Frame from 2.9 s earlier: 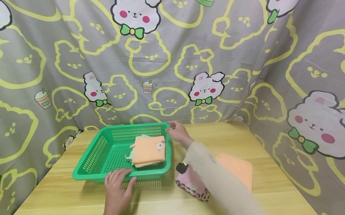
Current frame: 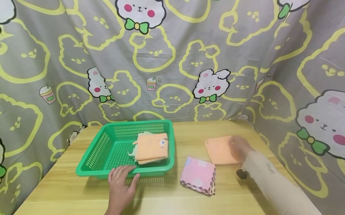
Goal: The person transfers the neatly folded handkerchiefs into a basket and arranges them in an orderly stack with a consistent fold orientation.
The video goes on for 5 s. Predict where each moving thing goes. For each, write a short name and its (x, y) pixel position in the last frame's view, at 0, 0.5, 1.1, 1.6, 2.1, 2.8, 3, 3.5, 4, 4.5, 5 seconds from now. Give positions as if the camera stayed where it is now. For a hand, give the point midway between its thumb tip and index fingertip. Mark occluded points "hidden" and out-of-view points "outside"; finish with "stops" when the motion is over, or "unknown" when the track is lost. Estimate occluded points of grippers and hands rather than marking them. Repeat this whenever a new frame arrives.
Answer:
plain orange folded handkerchief: (222, 150) (219, 142) (218, 137) (216, 132) (213, 127) (207, 124) (206, 124) (201, 124) (196, 120) (192, 118) (188, 117)
right hand: (232, 145) (230, 139) (228, 133) (223, 125) (219, 120) (212, 117) (210, 117) (206, 116) (201, 112) (196, 109) (192, 109)

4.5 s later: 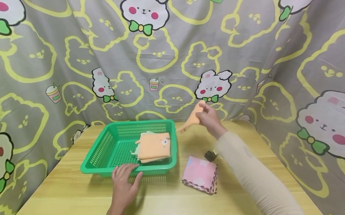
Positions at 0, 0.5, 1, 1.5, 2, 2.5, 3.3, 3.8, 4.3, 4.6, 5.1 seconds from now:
plain orange folded handkerchief: (194, 118) (191, 116) (188, 116) (181, 117) (176, 120) (172, 121) (167, 123) (161, 126) (155, 128) (151, 130) (150, 141)
right hand: (198, 109) (194, 109) (191, 107) (185, 109) (180, 111) (175, 112) (170, 114) (165, 117) (159, 120) (157, 122) (156, 134)

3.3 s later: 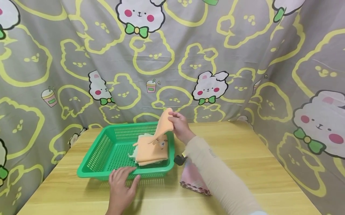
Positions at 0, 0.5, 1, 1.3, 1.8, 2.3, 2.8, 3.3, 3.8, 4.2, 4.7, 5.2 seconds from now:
plain orange folded handkerchief: (164, 125) (158, 128) (153, 130) (149, 132) (148, 143) (148, 143) (149, 144) (151, 145) stops
right hand: (167, 116) (162, 118) (156, 122) (154, 124) (154, 136) (155, 138) (154, 138) (159, 139) (164, 141) (164, 141) (169, 137) (192, 139)

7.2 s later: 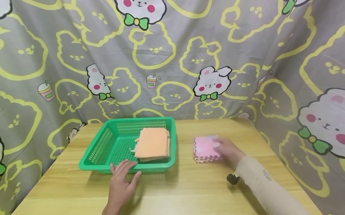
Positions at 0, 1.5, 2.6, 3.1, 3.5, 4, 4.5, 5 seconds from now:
pink patterned folded handkerchief: (208, 148) (209, 126) (200, 120) (194, 119) (189, 119) (183, 121) (176, 121) (171, 123)
right hand: (214, 146) (214, 121) (204, 115) (198, 113) (193, 112) (186, 112) (179, 112) (174, 115)

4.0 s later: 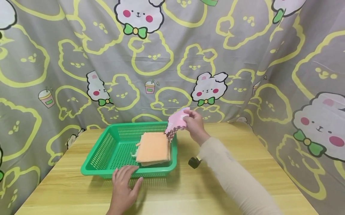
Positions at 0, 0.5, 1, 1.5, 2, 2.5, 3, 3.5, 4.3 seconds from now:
pink patterned folded handkerchief: (177, 122) (171, 124) (167, 126) (160, 128) (153, 130) (149, 138) (151, 137) (143, 136) (151, 141)
right hand: (183, 116) (177, 116) (172, 119) (164, 121) (157, 124) (156, 134) (157, 134) (150, 132) (159, 137)

